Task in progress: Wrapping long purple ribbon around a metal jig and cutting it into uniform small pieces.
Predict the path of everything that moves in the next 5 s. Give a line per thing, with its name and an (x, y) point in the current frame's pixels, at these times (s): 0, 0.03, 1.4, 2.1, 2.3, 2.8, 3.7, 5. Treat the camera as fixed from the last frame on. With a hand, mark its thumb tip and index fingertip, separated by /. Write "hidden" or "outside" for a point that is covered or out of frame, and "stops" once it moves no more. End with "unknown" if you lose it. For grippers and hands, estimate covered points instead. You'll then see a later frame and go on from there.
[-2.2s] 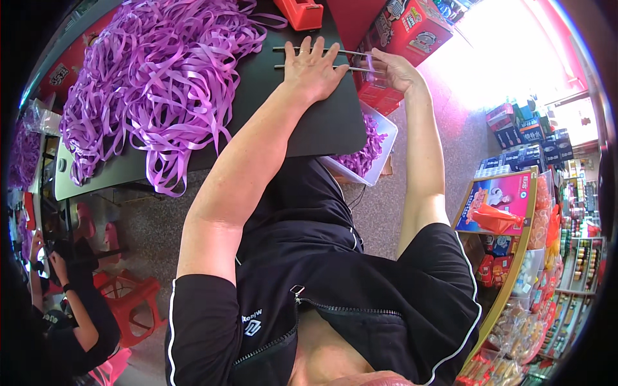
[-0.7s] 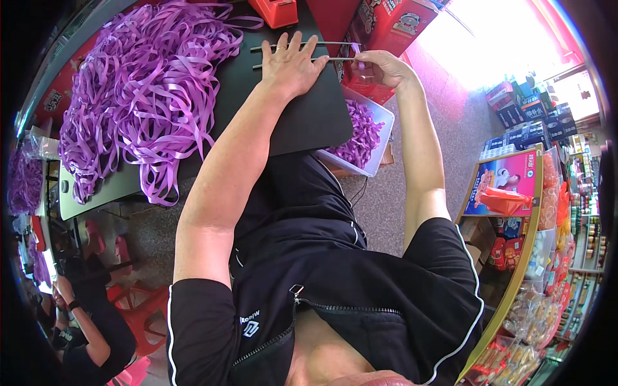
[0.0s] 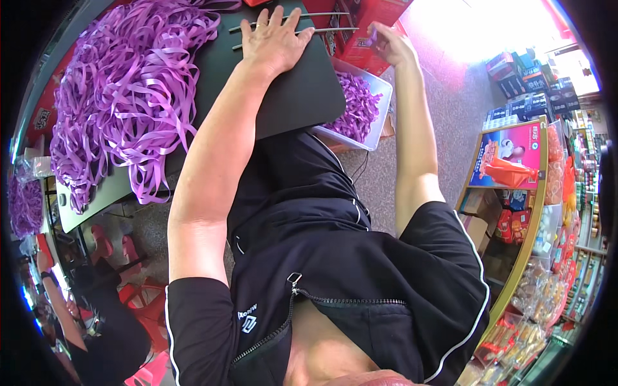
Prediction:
long purple ribbon strand: hidden hidden (94, 81) outside outside outside (303, 19) (387, 26)
left hand: (309, 31)/(295, 7) (307, 31)/(294, 7) (305, 218)/(311, 203) (143, 76)/(122, 39) (164, 71)/(165, 33) (132, 36)/(139, 27) (71, 54)/(77, 55) outside
right hand: (372, 28)/(368, 29) (371, 33)/(368, 36) (69, 41)/(75, 52) unknown

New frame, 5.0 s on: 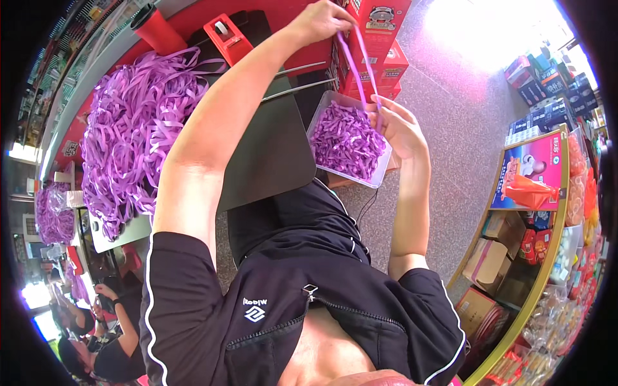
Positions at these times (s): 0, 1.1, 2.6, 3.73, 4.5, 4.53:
long purple ribbon strand: (365, 66) (305, 74) (309, 92) (308, 104) (302, 108) (301, 108)
left hand: (346, 27)/(348, 25) (298, 62)/(297, 60) (299, 68)/(296, 65) stops
right hand: (385, 108)/(374, 98) (307, 77)/(311, 74) (322, 124)/(322, 120) (320, 137)/(326, 133) (323, 129)/(319, 130) (324, 128)/(320, 129)

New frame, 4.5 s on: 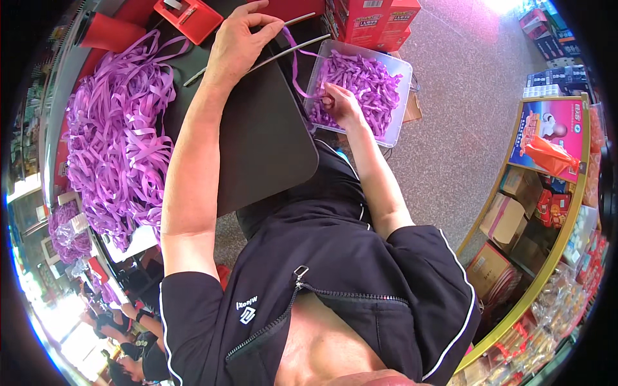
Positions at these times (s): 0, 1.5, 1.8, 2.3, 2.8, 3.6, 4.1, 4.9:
long purple ribbon strand: (295, 68) (307, 62) (306, 63) (303, 60) (304, 63) (304, 68) (309, 75) (326, 95)
right hand: (328, 85)/(322, 86) (332, 93)/(330, 91) (327, 94)/(328, 94) (322, 92)/(320, 91) (325, 95)/(327, 92) (327, 120)/(325, 114) (330, 132)/(331, 126) (361, 178)/(360, 173)

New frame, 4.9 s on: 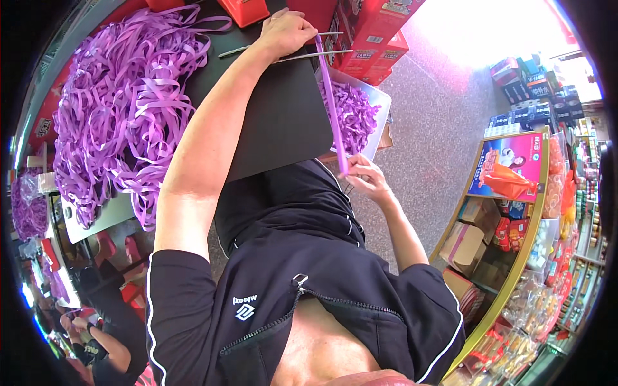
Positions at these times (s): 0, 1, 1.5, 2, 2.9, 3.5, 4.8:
long purple ribbon strand: (330, 102) (362, 58) (320, 8) (316, 30) (331, 78) (335, 68) (322, 39)
left hand: (315, 31)/(312, 30) (324, 34)/(319, 33) (313, 40)/(317, 37) (312, 45)/(314, 40) (309, 39)/(314, 32) stops
right hand: (347, 181)/(346, 176) (417, 78)/(395, 57) outside outside (354, 129)/(342, 125) (361, 102)/(353, 102) (321, 21)/(311, 24)

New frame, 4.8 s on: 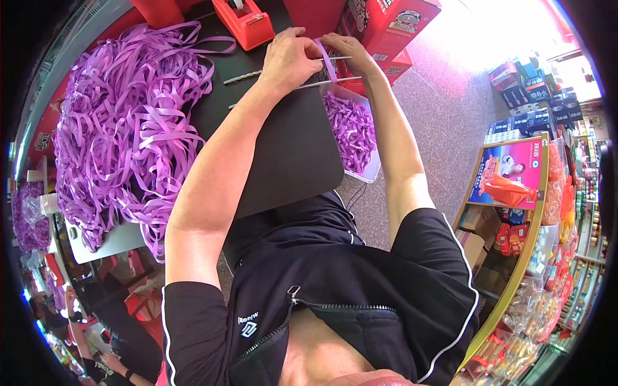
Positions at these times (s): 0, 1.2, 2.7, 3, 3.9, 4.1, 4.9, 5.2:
long purple ribbon strand: (327, 61) (330, 79) (324, 76) (328, 79) hidden hidden hidden hidden
left hand: (315, 62)/(318, 51) (326, 63)/(323, 63) (283, 45)/(331, 41) (286, 42)/(328, 44) (293, 38)/(328, 47) (289, 37)/(331, 45) (295, 38)/(345, 36) (296, 37)/(344, 38)
right hand: (326, 40)/(316, 42) (351, 67)/(333, 84) outside/(264, 8) outside outside outside outside/(274, 10) (272, 13)/(270, 21)

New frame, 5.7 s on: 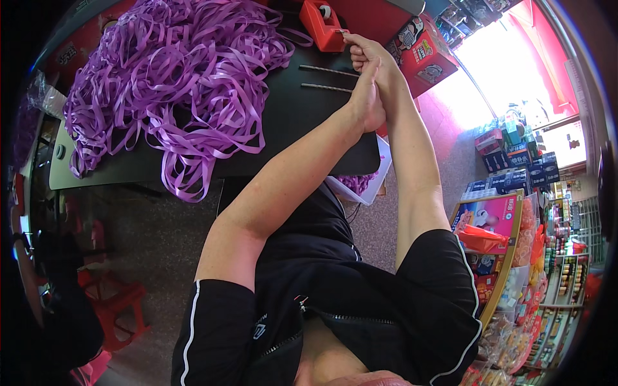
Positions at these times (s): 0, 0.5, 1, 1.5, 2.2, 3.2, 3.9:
left hand: (373, 57)/(395, 68) (369, 57)/(393, 68) (361, 51)/(398, 65) (354, 52)/(385, 70) (380, 75)/(381, 72) (378, 78)/(382, 79) (386, 79)/(382, 77)
right hand: (347, 33)/(347, 42) (343, 34)/(347, 40) (342, 34)/(342, 39) (344, 46)/(344, 52) (402, 72)/(388, 72) (402, 81)/(390, 77) (421, 66)/(407, 65)

